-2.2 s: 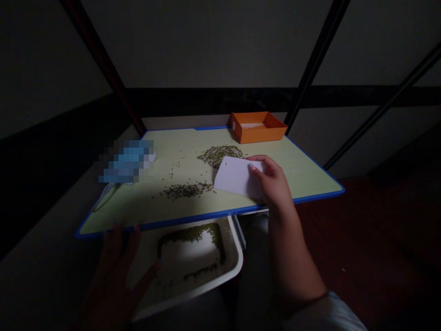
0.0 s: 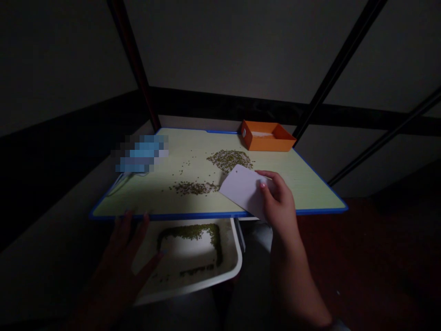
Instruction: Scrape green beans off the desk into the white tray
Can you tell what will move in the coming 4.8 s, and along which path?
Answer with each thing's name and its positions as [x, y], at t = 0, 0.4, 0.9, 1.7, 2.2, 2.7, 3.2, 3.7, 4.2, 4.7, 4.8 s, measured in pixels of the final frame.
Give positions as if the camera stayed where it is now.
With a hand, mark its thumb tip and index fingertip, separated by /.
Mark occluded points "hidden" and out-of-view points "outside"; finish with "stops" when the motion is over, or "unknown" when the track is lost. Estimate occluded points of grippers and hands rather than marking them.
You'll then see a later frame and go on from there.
white plastic scraper card: [245, 190] [239, 191] [224, 193] [212, 190] [214, 190] [212, 189] [209, 191] [204, 195] [213, 190] [210, 190] [209, 190]
right hand: [260, 182]/[256, 175] [254, 183]/[250, 176] [238, 184]/[234, 178] [226, 182]/[222, 175] [230, 180]/[226, 173] [228, 180]/[224, 174] [225, 181]/[221, 175] [219, 184]/[215, 178] [229, 179]/[225, 173] [226, 181]/[222, 175] [225, 180]/[222, 174]

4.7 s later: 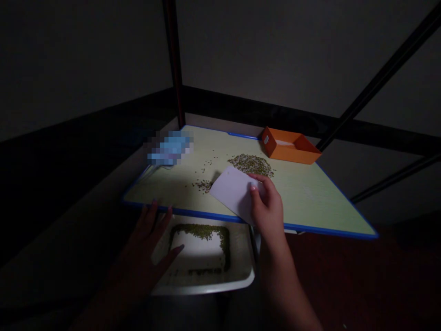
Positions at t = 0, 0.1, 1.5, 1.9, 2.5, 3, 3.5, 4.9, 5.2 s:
white plastic scraper card: [234, 191] [234, 191] [232, 190] [229, 194] [214, 187] [210, 194] [205, 196] [225, 193] [222, 191]
right hand: [252, 184]/[248, 178] [252, 184]/[248, 177] [248, 184]/[245, 177] [246, 186]/[243, 180] [230, 179]/[223, 172] [226, 184]/[218, 175] [227, 192]/[217, 183] [243, 190]/[240, 179] [241, 190]/[238, 178]

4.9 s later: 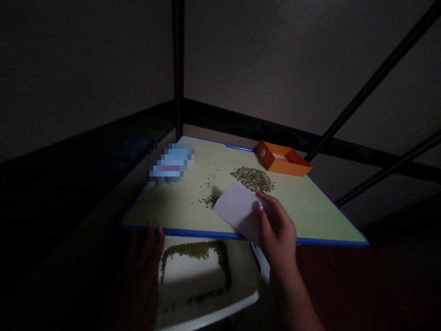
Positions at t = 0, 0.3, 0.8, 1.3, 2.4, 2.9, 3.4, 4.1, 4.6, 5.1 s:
white plastic scraper card: [239, 210] [235, 208] [230, 203] [219, 208] [224, 218] [223, 213] [227, 206] [221, 204] [219, 195] [208, 191]
left hand: [151, 282]/[161, 245] [155, 281]/[162, 243] [154, 281]/[160, 242] [153, 279]/[160, 240] [154, 278]/[160, 240] [155, 277]/[161, 241] [152, 276]/[159, 240] [156, 278]/[158, 242] [155, 282]/[158, 243] [170, 275]/[162, 247]
right hand: [258, 206]/[253, 195] [256, 206]/[252, 194] [251, 203]/[245, 192] [238, 198]/[231, 190] [243, 207]/[237, 199] [245, 212]/[239, 199] [244, 211]/[239, 195] [238, 210]/[233, 193] [234, 195]/[229, 183] [222, 184]/[217, 177]

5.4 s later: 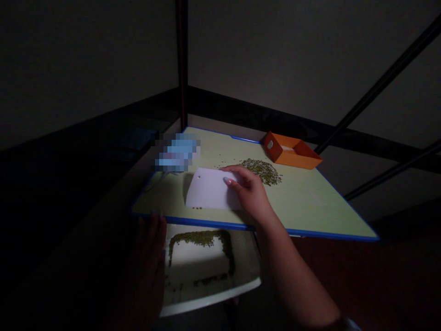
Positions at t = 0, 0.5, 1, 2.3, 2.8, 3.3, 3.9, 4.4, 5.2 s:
white plastic scraper card: [212, 189] [214, 200] [236, 198] [261, 203] [269, 204] [265, 205] [265, 204] [261, 207] [262, 206]
left hand: [179, 260]/[171, 235] [163, 256]/[164, 225] stops
right hand: [227, 180]/[221, 173] [229, 188]/[224, 180] [253, 193]/[251, 183] [275, 213]/[271, 206] [288, 213]/[290, 207] [284, 213]/[283, 207] [285, 212]/[284, 206] [279, 215]/[279, 209] [280, 214]/[281, 208]

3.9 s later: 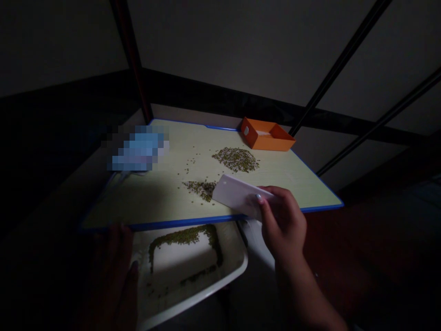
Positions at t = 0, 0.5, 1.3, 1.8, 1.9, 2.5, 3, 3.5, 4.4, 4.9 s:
white plastic scraper card: [240, 195] [236, 198] [237, 197] [237, 200] [237, 201] [233, 206] [236, 203] [236, 202] [227, 196] [228, 202]
right hand: [260, 200]/[258, 194] [255, 203]/[253, 198] [256, 202]/[256, 196] [255, 204]/[255, 197] [256, 204]/[255, 198] [254, 210]/[251, 204] [256, 208]/[254, 201] [254, 206]/[254, 201] [244, 197]/[244, 192] [247, 203]/[246, 198]

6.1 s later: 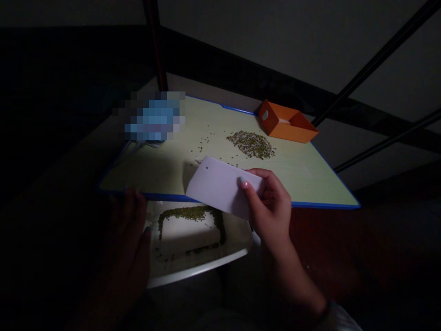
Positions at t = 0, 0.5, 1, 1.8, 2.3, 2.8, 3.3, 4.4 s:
white plastic scraper card: [222, 187] [266, 174] [254, 181] [250, 181] [249, 180] [248, 181] [246, 180] [258, 180]
right hand: [243, 182]/[245, 177] [287, 173]/[291, 171] [272, 177]/[275, 176] [270, 178]/[273, 177] [269, 176]/[271, 176] [267, 177]/[269, 176] [265, 176]/[267, 175] [279, 178]/[280, 177]

